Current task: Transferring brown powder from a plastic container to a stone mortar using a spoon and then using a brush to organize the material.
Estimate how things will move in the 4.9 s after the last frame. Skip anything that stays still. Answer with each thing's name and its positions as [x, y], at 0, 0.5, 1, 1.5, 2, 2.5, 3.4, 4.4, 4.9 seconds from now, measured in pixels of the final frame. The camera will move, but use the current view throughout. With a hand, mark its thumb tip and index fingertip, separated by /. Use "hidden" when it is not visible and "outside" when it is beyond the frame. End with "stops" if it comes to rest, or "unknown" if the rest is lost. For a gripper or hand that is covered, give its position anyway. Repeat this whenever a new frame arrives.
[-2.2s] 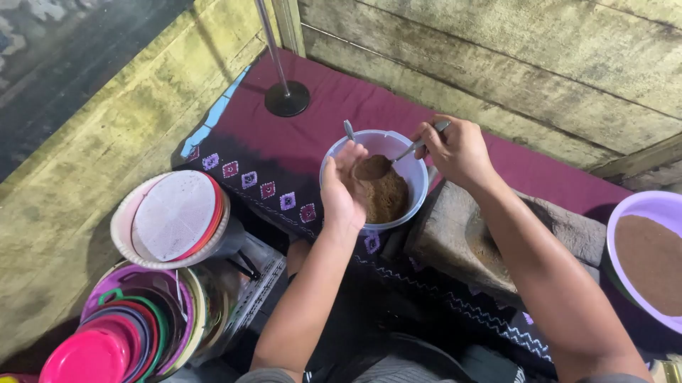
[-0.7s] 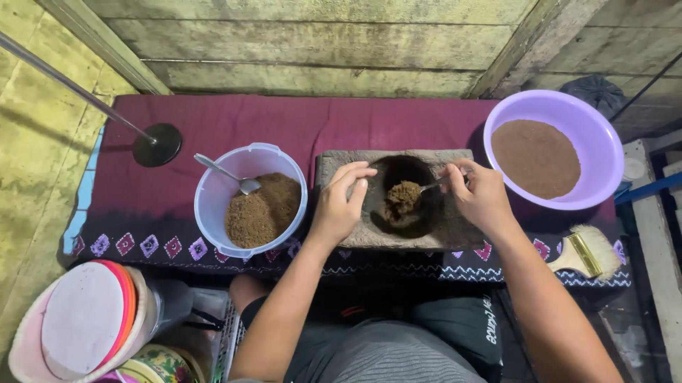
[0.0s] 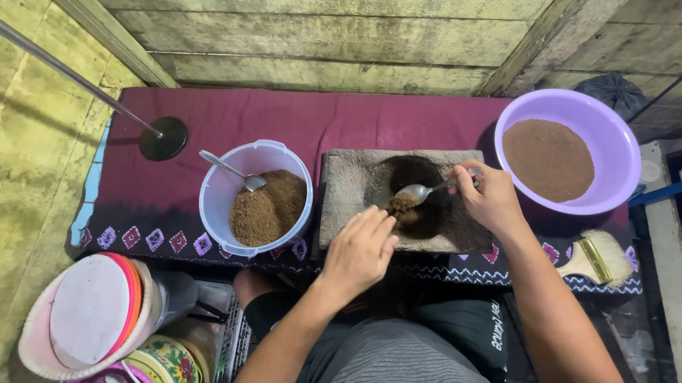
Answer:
metal spoon: [437, 187] [434, 185] [382, 162] [261, 186] [273, 196] [262, 184] [254, 175] [240, 168] [284, 157]
left hand: [398, 240]/[393, 219] [360, 222]/[355, 199] [255, 194]/[261, 199] [186, 187]/[205, 190] [187, 187]/[205, 188] [188, 186]/[202, 185] [187, 185]/[205, 178] [199, 196]/[231, 164] [224, 185]/[266, 156]
right hand: [455, 168]/[450, 175] [455, 163]/[449, 168] [405, 130]/[392, 139] [256, 186]/[258, 181] [269, 183]/[272, 184] [268, 161]/[268, 169] [257, 146]/[261, 159] [240, 135]/[242, 150] [286, 125]/[292, 142]

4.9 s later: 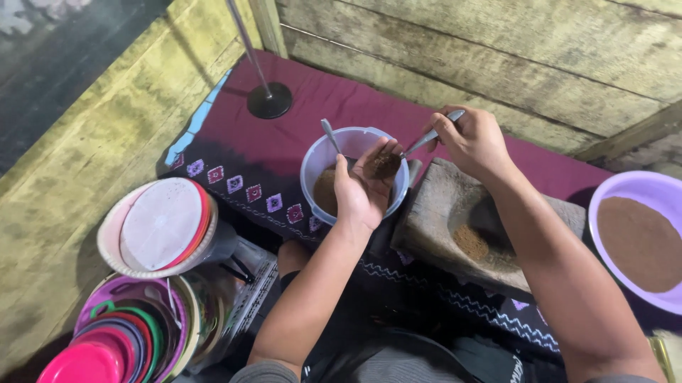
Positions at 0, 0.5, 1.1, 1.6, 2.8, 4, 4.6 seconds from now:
metal spoon: [413, 147] [524, 181] [537, 219] [534, 227] [533, 207] [346, 177] [372, 186]
left hand: [338, 155]/[386, 141] [421, 159]/[474, 156] [470, 197]/[477, 181] [471, 196]/[479, 184] [469, 195]/[479, 188] [313, 155]/[324, 147] [321, 158]/[330, 152]
right hand: [430, 118]/[426, 135] [560, 152]/[544, 168] [571, 201]/[556, 211] [564, 211]/[556, 217] [558, 219]/[546, 221] [343, 173]/[345, 176] [371, 174]/[373, 179]

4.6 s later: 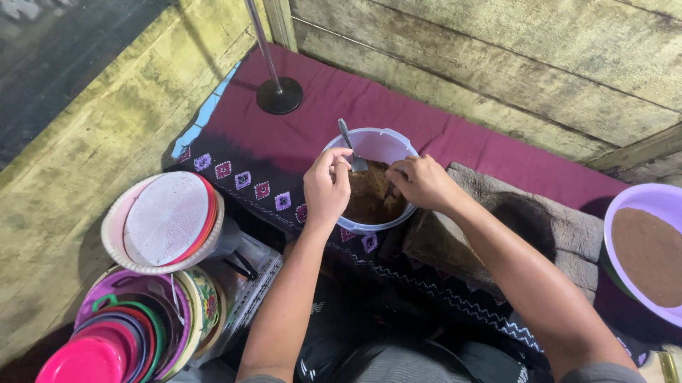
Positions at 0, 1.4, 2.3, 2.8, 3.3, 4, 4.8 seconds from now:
metal spoon: [389, 189] [392, 144] [534, 201] [559, 237] [551, 239] [552, 246] [557, 238]
left hand: [340, 160]/[350, 154] [327, 154]/[371, 142] [446, 174]/[474, 169] [484, 206]/[501, 200] stops
right hand: [389, 178]/[390, 182] [405, 112]/[399, 133] [571, 169]/[552, 187] [595, 225]/[579, 232] [585, 225]/[570, 232] [588, 236]/[572, 242] [598, 229]/[581, 232]

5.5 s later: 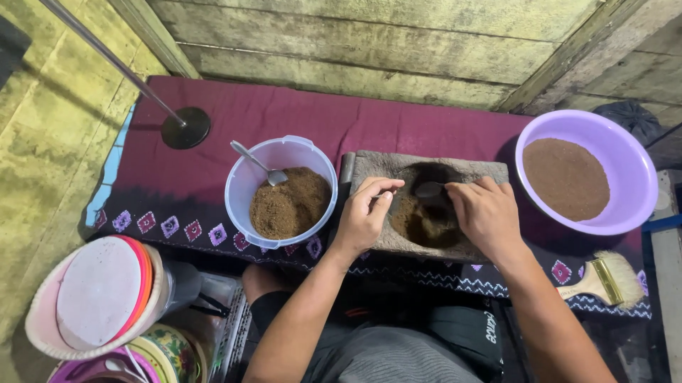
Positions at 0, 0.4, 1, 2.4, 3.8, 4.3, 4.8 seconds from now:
metal spoon: [442, 190] [432, 207] [448, 215] [449, 217] [434, 201] [436, 200] [429, 207]
left hand: [388, 191]/[402, 183] [390, 192]/[405, 185] [393, 194]/[406, 188] [396, 204]/[411, 198] [405, 204]/[416, 199] stops
right hand: [453, 194]/[450, 194] [438, 206]/[434, 212] [447, 223]/[437, 224] [439, 212]/[436, 215] [438, 204]/[438, 204] [438, 200]/[433, 192] [439, 208]/[429, 209]

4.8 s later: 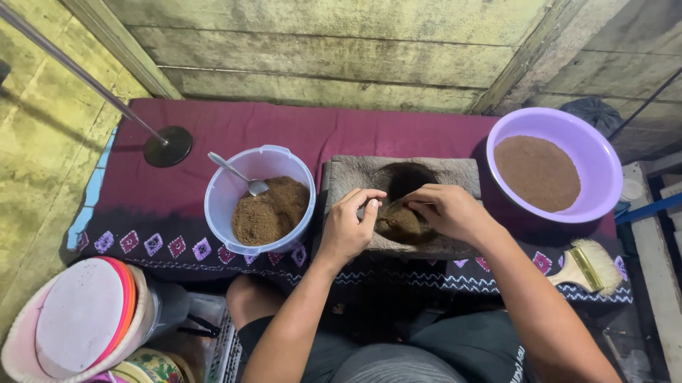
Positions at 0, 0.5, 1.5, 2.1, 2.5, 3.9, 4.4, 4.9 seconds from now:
metal spoon: [403, 203] [416, 193] [416, 207] [413, 217] [419, 215] [282, 195] [281, 209] [280, 208]
left hand: [374, 201]/[385, 198] [374, 200]/[386, 196] [375, 201]/[387, 198] [375, 200]/[387, 197] [375, 200]/[387, 197] [204, 192]/[213, 185] [213, 208]/[224, 193] [211, 208]/[224, 194]
right hand: [412, 204]/[403, 205] [415, 189]/[406, 190] [417, 208]/[414, 215] [417, 213]/[422, 216] [425, 208]/[424, 209] [292, 187]/[290, 184] [277, 207]/[278, 206] [275, 204]/[277, 205]

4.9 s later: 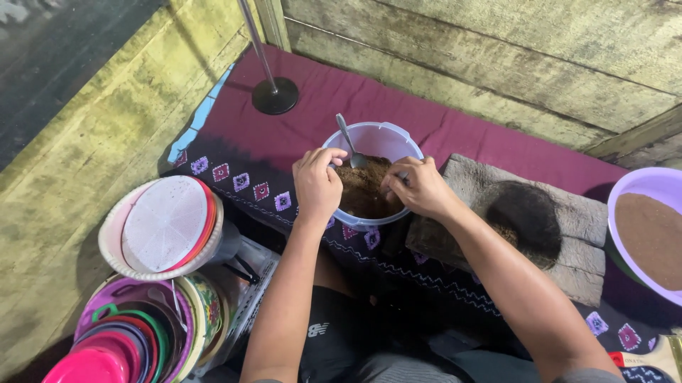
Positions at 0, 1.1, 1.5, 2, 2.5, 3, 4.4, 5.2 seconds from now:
metal spoon: [389, 188] [393, 174] [397, 169] [397, 157] [452, 161] [554, 229] [554, 217] [508, 227]
left hand: [327, 168]/[345, 158] [328, 167]/[345, 159] [329, 163]/[344, 145] [321, 165]/[351, 141] [359, 155]/[401, 135] [494, 200]/[492, 179] [491, 200]/[495, 194] [493, 201]/[496, 195]
right hand: [386, 182]/[385, 184] [407, 156]/[400, 165] [410, 151]/[403, 162] [417, 130]/[407, 143] [478, 135]/[465, 151] [586, 217]/[570, 223] [574, 217]/[566, 215] [509, 236]/[502, 234]

